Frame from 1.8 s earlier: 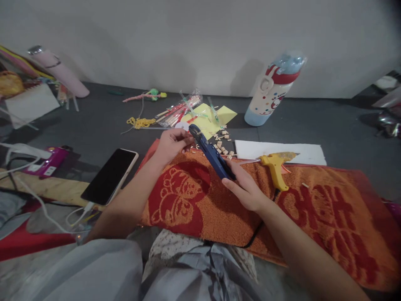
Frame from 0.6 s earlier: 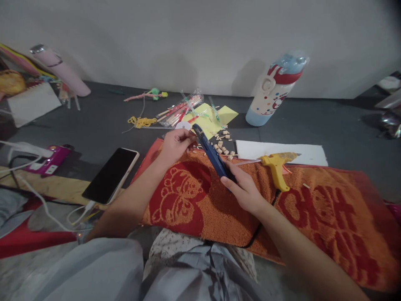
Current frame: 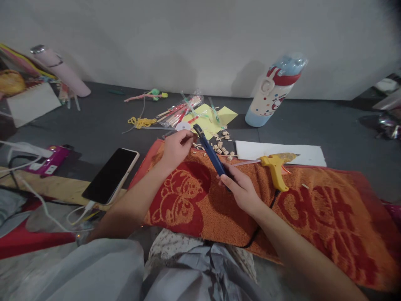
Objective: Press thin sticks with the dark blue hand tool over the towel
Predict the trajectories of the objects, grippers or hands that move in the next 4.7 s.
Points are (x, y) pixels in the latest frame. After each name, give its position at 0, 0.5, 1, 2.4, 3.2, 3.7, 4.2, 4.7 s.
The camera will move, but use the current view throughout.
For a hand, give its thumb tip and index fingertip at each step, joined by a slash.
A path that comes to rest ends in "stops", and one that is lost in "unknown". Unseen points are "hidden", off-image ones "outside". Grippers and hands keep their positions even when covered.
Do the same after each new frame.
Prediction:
dark blue hand tool: (211, 152) (216, 146) (216, 148) (211, 152) stops
thin wooden stick: (190, 137) (195, 130) (195, 131) (196, 136) hidden hidden hidden hidden
left hand: (193, 139)/(194, 141) (226, 162)/(219, 160) (230, 164)/(222, 159) (195, 138)/(195, 138) (186, 144)/(191, 147) (189, 141)/(193, 147) stops
right hand: (221, 174)/(215, 166) (225, 172)/(220, 157) (222, 173)/(217, 158) (219, 174)/(215, 162) stops

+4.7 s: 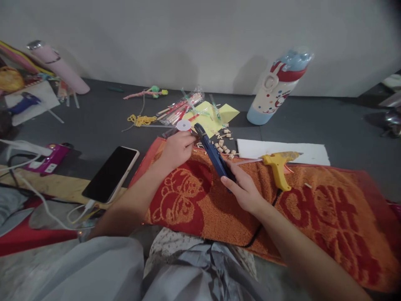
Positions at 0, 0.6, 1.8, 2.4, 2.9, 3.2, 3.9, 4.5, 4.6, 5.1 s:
dark blue hand tool: (212, 152) (217, 146) (215, 150) (215, 150) (215, 149) (220, 147) (226, 151) (226, 151) (225, 151) (215, 155)
thin wooden stick: hidden (201, 132) (190, 137) (190, 137) (173, 152) (173, 152) (173, 141) (173, 132) (173, 130) (192, 129)
left hand: (191, 141)/(195, 148) (203, 143)/(198, 143) (231, 164)/(220, 165) (231, 164)/(221, 164) (229, 164)/(221, 163) (228, 160)/(223, 159) (181, 144)/(173, 146) (171, 147)/(170, 150) (178, 139)/(174, 143) (189, 137)/(189, 138)
right hand: (221, 177)/(218, 160) (224, 170)/(220, 156) (221, 170)/(215, 163) (221, 170)/(215, 163) (220, 169)/(215, 163) (226, 166)/(221, 160) (232, 164)/(226, 171) (232, 164)/(224, 170) (231, 165)/(223, 170) (222, 174)/(218, 163)

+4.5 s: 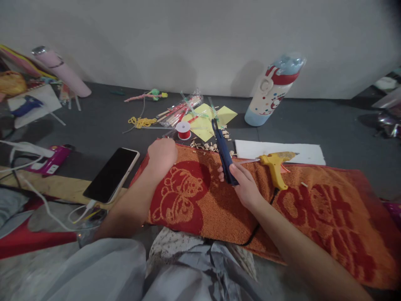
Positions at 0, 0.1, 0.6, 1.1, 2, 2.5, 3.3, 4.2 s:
dark blue hand tool: (224, 151) (223, 151) (213, 155) stops
thin wooden stick: (172, 134) (172, 132) (190, 130) (194, 135) stops
left hand: (171, 148)/(169, 151) (177, 140)/(173, 144) (188, 138)/(188, 139) (190, 140)/(193, 137) (189, 142)/(197, 135) stops
right hand: (229, 164)/(222, 170) (229, 164)/(221, 170) (220, 173)/(217, 164) stops

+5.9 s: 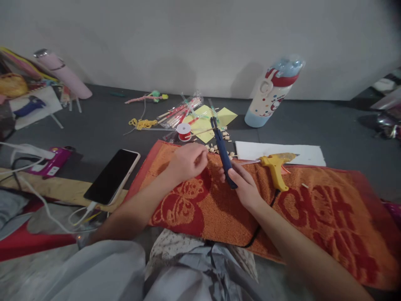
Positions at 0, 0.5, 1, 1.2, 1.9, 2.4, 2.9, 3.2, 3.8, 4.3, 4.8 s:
thin wooden stick: (201, 133) (197, 132) (194, 135) (193, 136) (195, 136) (195, 137) (195, 137) (194, 137) (197, 135) stops
left hand: (205, 153)/(206, 155) (231, 168)/(223, 162) (232, 168)/(221, 163) (231, 168)/(220, 163) (230, 164)/(221, 163) (229, 164)/(221, 165) (229, 164)/(221, 165) (228, 164)/(221, 165) (210, 147)/(211, 156) (179, 131)/(187, 126) (181, 126)/(187, 129)

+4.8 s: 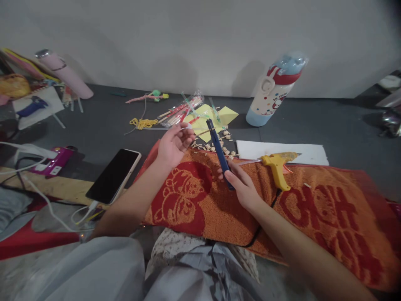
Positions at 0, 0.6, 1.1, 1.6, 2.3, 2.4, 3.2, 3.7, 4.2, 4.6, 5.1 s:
dark blue hand tool: (219, 151) (213, 157) (211, 157) (208, 162) (208, 164) (208, 163) (211, 159) (211, 157) (212, 157) (212, 157) (217, 150)
thin wooden stick: (199, 135) (195, 138) (187, 142) hidden hidden hidden (189, 142) (189, 142) (189, 141) (189, 141) (199, 135)
left hand: (181, 125)/(188, 128) (193, 140)/(196, 144) (199, 142)/(198, 142) (195, 146)/(192, 147) (192, 149)/(192, 146) (193, 147)/(193, 146) (192, 143)/(192, 147) (190, 142)/(191, 148) (188, 143)/(192, 148) (188, 143)/(190, 150) (201, 142)/(192, 148)
right hand: (225, 170)/(220, 159) (220, 180)/(217, 161) (218, 185)/(216, 163) (217, 191)/(214, 164) (221, 195)/(212, 169) (220, 193)/(212, 168) (218, 185)/(217, 163) (220, 182)/(217, 163) (220, 181)/(217, 165) (221, 180)/(217, 164) (226, 172)/(221, 159)

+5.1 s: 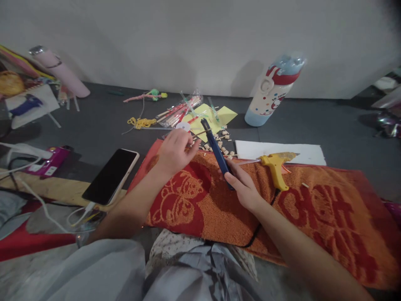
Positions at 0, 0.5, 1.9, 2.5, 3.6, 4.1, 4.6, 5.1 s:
dark blue hand tool: (216, 150) (216, 148) (218, 148) (213, 156) (211, 163) (214, 158) stops
thin wooden stick: (197, 135) (195, 131) (197, 129) (189, 139) hidden (192, 141) stops
left hand: (199, 142)/(191, 148) (232, 169)/(224, 160) (225, 160)/(222, 161) (196, 140)/(194, 139) (191, 149)/(189, 146) (192, 142)/(193, 148) (190, 144)/(194, 147) (192, 142)/(195, 144)
right hand: (225, 173)/(220, 159) (223, 174)/(215, 158) (226, 170)/(217, 157) (222, 178)/(218, 161) (225, 186)/(216, 166) (222, 181)/(220, 157) (222, 184)/(218, 160) (224, 180)/(219, 159)

